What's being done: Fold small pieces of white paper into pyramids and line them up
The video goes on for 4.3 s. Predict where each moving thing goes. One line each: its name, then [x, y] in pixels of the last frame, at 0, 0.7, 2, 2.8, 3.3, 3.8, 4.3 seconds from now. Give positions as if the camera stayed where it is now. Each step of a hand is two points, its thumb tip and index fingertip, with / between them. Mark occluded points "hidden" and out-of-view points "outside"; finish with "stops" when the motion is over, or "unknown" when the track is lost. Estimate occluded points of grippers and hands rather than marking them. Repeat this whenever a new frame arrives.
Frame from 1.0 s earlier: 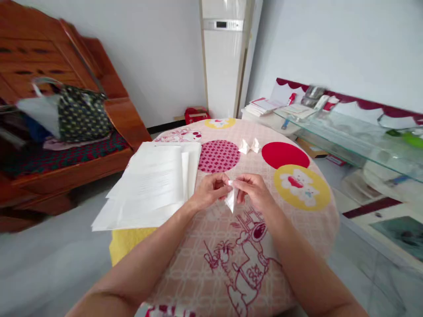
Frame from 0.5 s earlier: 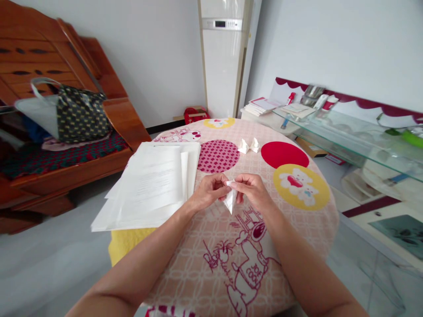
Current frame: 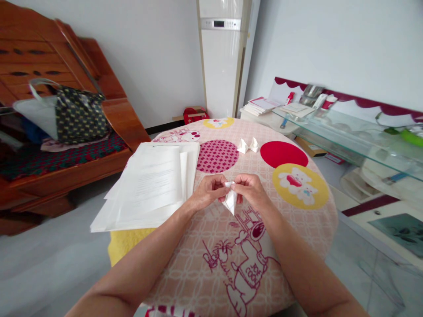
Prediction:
small folded white paper: [230, 199] [233, 196] [228, 196] [225, 175] [225, 177] [225, 173] [223, 172]
left hand: [234, 190]/[227, 191] [232, 188]/[229, 190] [230, 181]/[223, 187] [213, 167]/[208, 172] [216, 169]/[210, 177] [216, 168]/[213, 171] [216, 169]/[211, 168]

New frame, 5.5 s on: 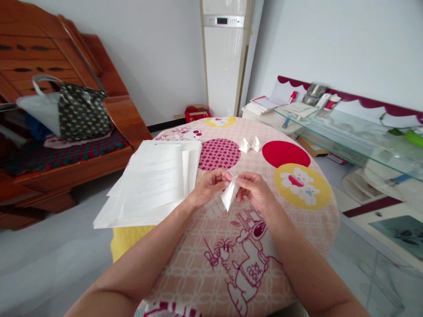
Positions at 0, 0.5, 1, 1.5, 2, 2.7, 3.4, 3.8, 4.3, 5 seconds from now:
small folded white paper: [229, 195] [229, 194] [230, 195] [231, 195] [231, 194] [224, 196] [221, 183] [220, 184] [226, 186] [228, 187]
left hand: [234, 184]/[230, 182] [235, 185]/[228, 185] [233, 185]/[228, 186] [232, 183]/[229, 182] [233, 180]/[228, 182] [232, 178]/[223, 184] [224, 171]/[228, 173] [226, 179]/[228, 174] [227, 181]/[230, 173] [232, 184]/[231, 178]
right hand: [235, 180]/[237, 187] [233, 180]/[236, 187] [232, 183]/[236, 189] [233, 183]/[233, 185] [236, 178]/[237, 185] [230, 183]/[232, 191] [228, 194]/[222, 199] [227, 193]/[223, 196] [233, 184]/[233, 187] [233, 184]/[233, 184]

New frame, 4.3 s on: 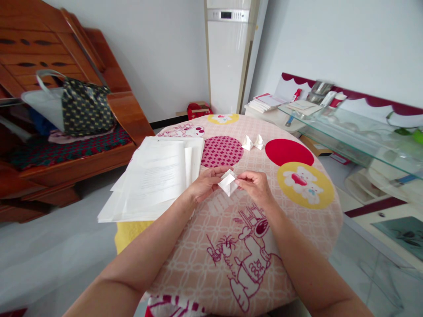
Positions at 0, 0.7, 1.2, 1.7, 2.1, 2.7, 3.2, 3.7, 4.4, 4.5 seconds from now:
small folded white paper: [229, 183] [230, 184] [229, 184] [229, 177] [229, 179] [233, 177] [239, 175] [241, 181] [241, 181] [244, 179]
left hand: [230, 178]/[233, 170] [235, 181]/[234, 175] [235, 180]/[231, 174] [231, 175]/[228, 166] [232, 176]/[230, 170] [239, 186]/[237, 168] [236, 177]/[230, 178] [238, 185]/[230, 179] [233, 186]/[229, 177] [234, 184]/[233, 175]
right hand: [236, 181]/[236, 184] [236, 181]/[236, 181] [236, 179]/[238, 180] [234, 179]/[236, 186] [234, 181]/[236, 188] [239, 176]/[240, 176] [245, 172]/[248, 173] [245, 174]/[247, 175] [245, 174]/[247, 176] [248, 173]/[250, 174]

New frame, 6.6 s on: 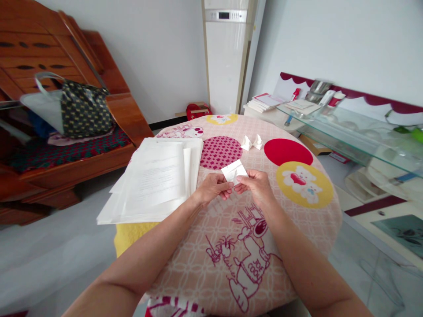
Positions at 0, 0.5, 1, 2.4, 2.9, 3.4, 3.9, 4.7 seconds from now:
small folded white paper: [235, 173] [233, 173] [229, 178] [231, 183] [237, 185] [237, 194] stops
left hand: [239, 185]/[230, 189] [238, 184]/[233, 187] [235, 183]/[229, 184] [232, 179]/[227, 180] [232, 186]/[232, 189] [230, 198]/[234, 195] [233, 198]/[235, 197] [229, 192]/[232, 195]
right hand: [236, 178]/[237, 180] [238, 174]/[238, 181] [233, 178]/[235, 186] [235, 182]/[234, 187] [250, 185]/[237, 184] [247, 194]/[236, 196] [246, 196]/[237, 197] [244, 192]/[240, 196]

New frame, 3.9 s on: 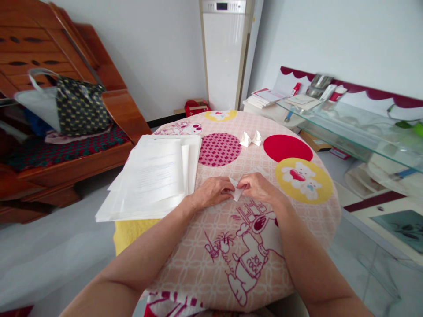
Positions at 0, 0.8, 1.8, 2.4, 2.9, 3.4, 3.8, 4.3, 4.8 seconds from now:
small folded white paper: [237, 190] [235, 190] [235, 189] [234, 189] [234, 188] [235, 178] [234, 179] [235, 187] [239, 180]
left hand: [231, 195]/[234, 194] [228, 189]/[230, 192] [229, 182]/[225, 186] [229, 183]/[224, 184] [230, 180]/[226, 183] [232, 175]/[224, 175] [233, 176]/[223, 176] [235, 180]/[225, 180] [234, 176]/[230, 179]
right hand: [245, 192]/[236, 194] [243, 188]/[239, 193] [239, 183]/[240, 186] [239, 182]/[240, 186] [240, 182]/[242, 182] [241, 174]/[240, 175] [240, 174]/[240, 175] [235, 178]/[237, 184] [240, 172]/[241, 178]

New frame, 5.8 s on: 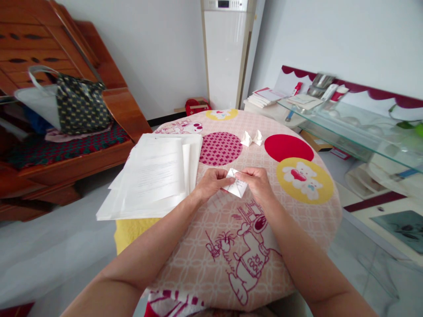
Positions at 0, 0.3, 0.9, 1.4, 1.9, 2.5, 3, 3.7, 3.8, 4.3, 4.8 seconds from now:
small folded white paper: [235, 183] [235, 183] [236, 182] [238, 180] [239, 180] [233, 180] [233, 178] [234, 167] [235, 167] [226, 184] [227, 193]
left hand: [238, 180]/[233, 184] [238, 182]/[235, 184] [236, 182]/[232, 184] [236, 181]/[229, 185] [234, 182]/[232, 183] [235, 180]/[233, 181] [234, 177]/[232, 180] [229, 171]/[224, 172] [230, 172]/[224, 172] [224, 184]/[227, 183] [225, 189]/[229, 192]
right hand: [236, 175]/[239, 181] [235, 175]/[238, 181] [236, 173]/[239, 181] [238, 173]/[242, 180] [239, 172]/[241, 178] [236, 177]/[240, 183] [239, 173]/[239, 177] [240, 171]/[240, 171] [241, 170]/[240, 171] [233, 188]/[233, 194] [232, 197]/[237, 203]

